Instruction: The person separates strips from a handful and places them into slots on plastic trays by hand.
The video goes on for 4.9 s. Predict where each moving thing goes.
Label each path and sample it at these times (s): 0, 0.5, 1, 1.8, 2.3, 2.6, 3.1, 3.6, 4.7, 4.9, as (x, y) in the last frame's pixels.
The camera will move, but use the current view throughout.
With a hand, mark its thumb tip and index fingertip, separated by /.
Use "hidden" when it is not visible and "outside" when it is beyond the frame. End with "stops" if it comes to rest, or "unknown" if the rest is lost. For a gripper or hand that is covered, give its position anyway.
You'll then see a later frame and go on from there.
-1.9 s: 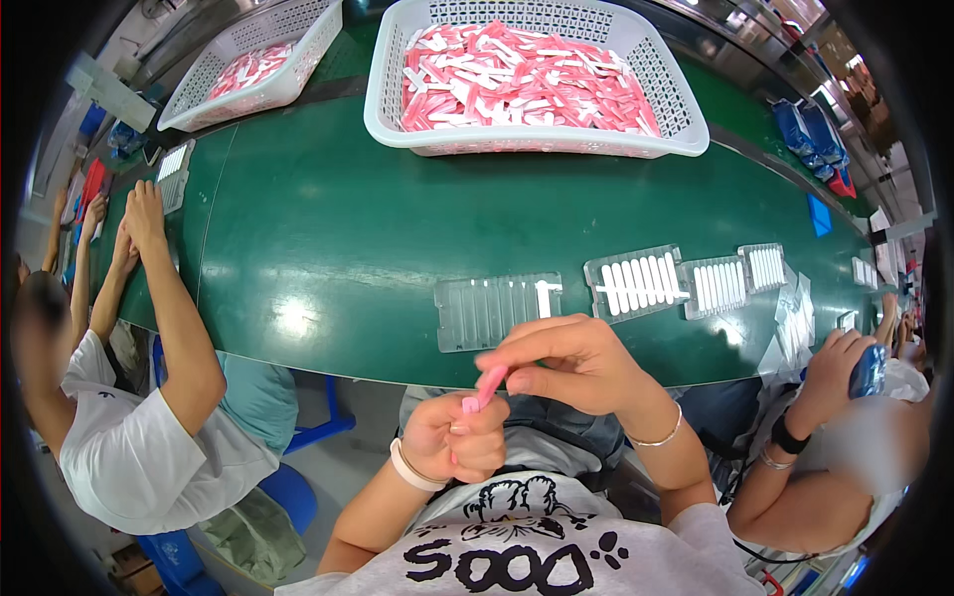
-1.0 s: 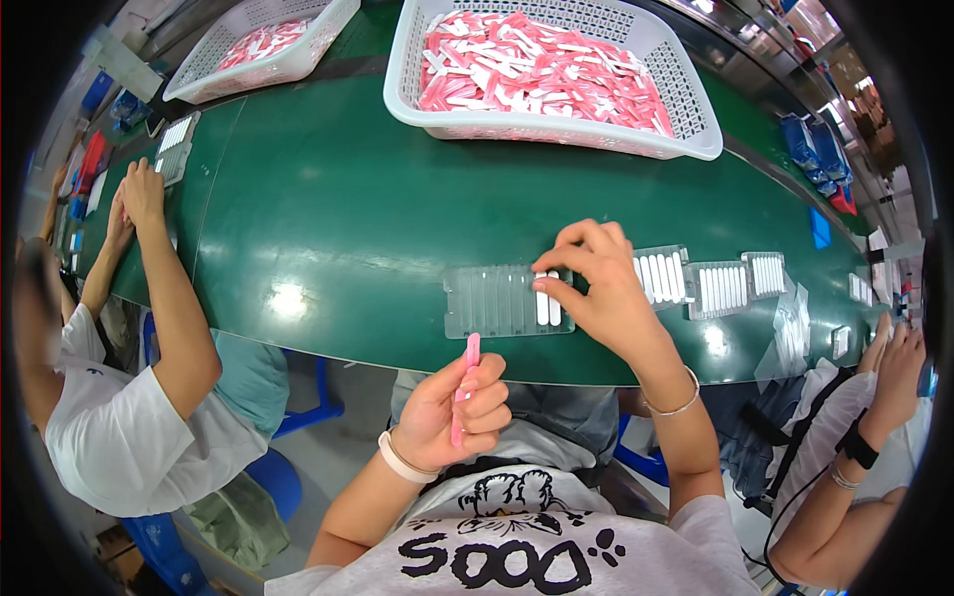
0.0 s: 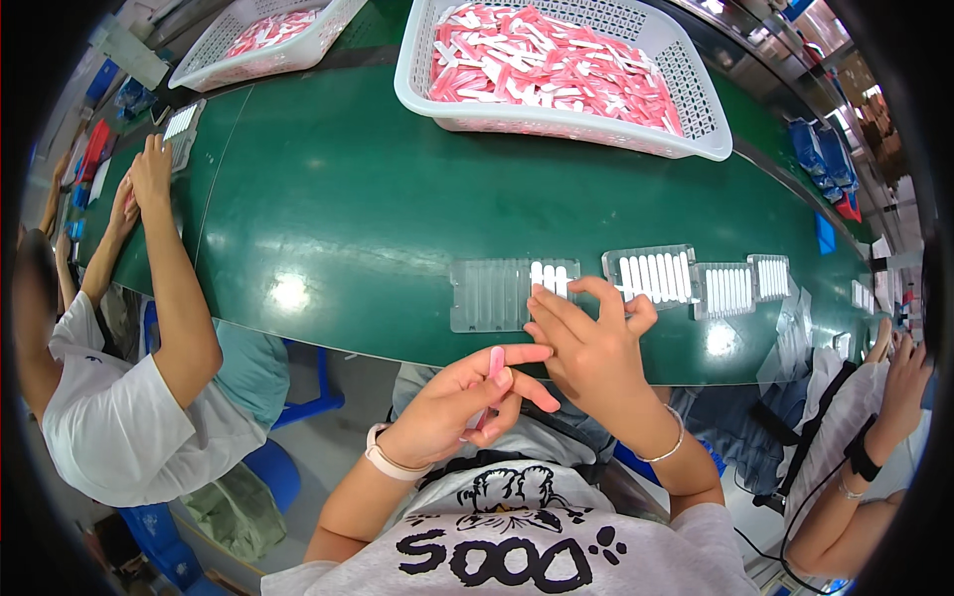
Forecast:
handful of pink and white strips: (480, 416) (489, 438) (471, 394) (470, 416) (446, 385) (445, 382) (448, 370) hidden (476, 383) (484, 394)
pink and white strip: (496, 367) (521, 393) (522, 295) stops
pink and white strip: hidden hidden hidden (533, 362) (508, 349) (505, 348) (510, 297) stops
left hand: (506, 363)/(548, 363) (515, 384)/(553, 435) (420, 314)/(500, 323) (485, 360)/(529, 362) (490, 361)/(503, 365) (488, 356)/(494, 360) (482, 346)/(474, 336) (502, 360)/(516, 310) (416, 294)/(497, 280) (469, 334)/(508, 292)
right hand: (539, 328)/(543, 311) (536, 389)/(516, 381) (523, 290)/(522, 270) (557, 336)/(549, 342) (550, 346)/(527, 323) (534, 354)/(522, 326) (532, 335)/(521, 322) (542, 332)/(532, 308) (505, 393)/(508, 365) (513, 377)/(512, 352)

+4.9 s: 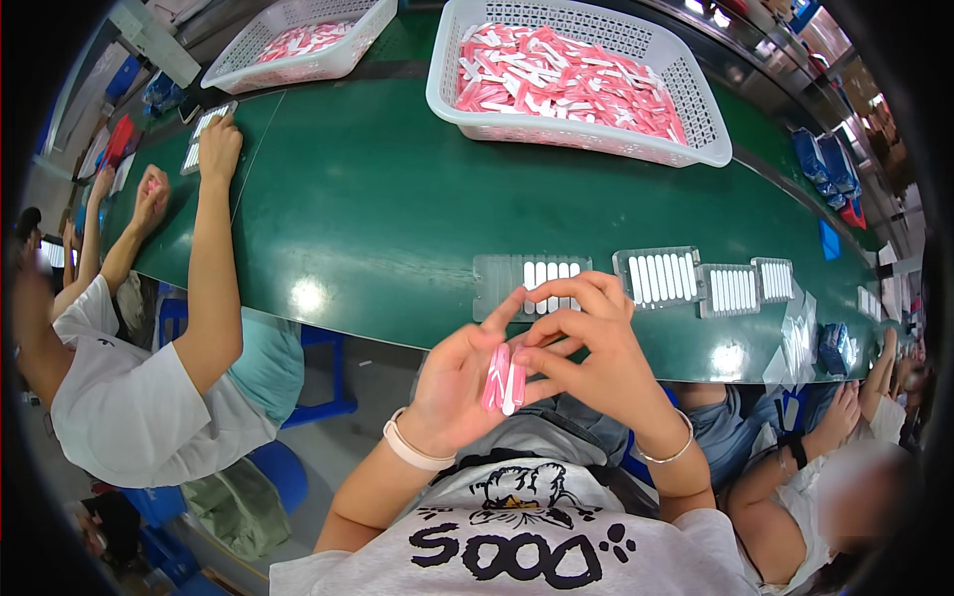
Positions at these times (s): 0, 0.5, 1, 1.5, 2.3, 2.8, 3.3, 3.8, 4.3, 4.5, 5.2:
handful of pink and white strips: (504, 378) (498, 399) (477, 389) (440, 358) (417, 330) (451, 330) (454, 327) (458, 323) (451, 315) (441, 324) hidden
pink and white strip: hidden hidden (517, 371) (493, 357) (517, 287) stops
pink and white strip: hidden hidden hidden hidden (471, 312) (499, 326) (502, 305) (505, 285) stops
pink and white strip: hidden hidden hidden hidden hidden hidden hidden hidden (459, 312) (460, 314) (475, 294)
left hand: (492, 319)/(527, 286) (521, 401)/(492, 285) (512, 384)/(529, 330) (483, 344)/(495, 355) (458, 308)/(455, 312) (477, 315)/(476, 318) (468, 294)/(465, 302) (428, 275)/(448, 263) (419, 283)/(435, 283) (405, 292)/(425, 292) (482, 310)/(475, 283)
right hand: (531, 364)/(530, 340) (532, 397)/(523, 372) (532, 377)/(533, 366) (525, 390)/(521, 389) (519, 331)/(525, 306) (504, 348)/(502, 323) (529, 332)/(529, 319) (465, 348)/(470, 320) (472, 327)/(470, 310) (470, 328)/(471, 310) (513, 277)/(495, 273)

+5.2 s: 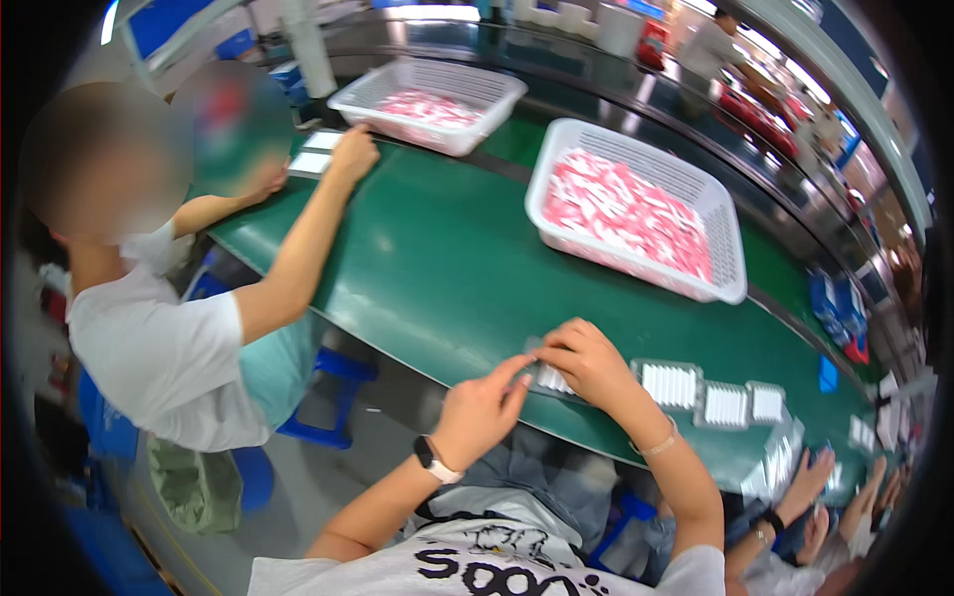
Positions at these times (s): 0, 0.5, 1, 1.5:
pink and white strip: (526, 367) (535, 360) (532, 349) (537, 355)
left hand: (527, 381)/(527, 359) (535, 398)/(533, 365) (534, 390)/(521, 364) (553, 392)/(531, 369)
right hand: (557, 363)/(545, 356) (562, 371)/(544, 361) (544, 349)/(545, 334) (541, 344)/(540, 333)

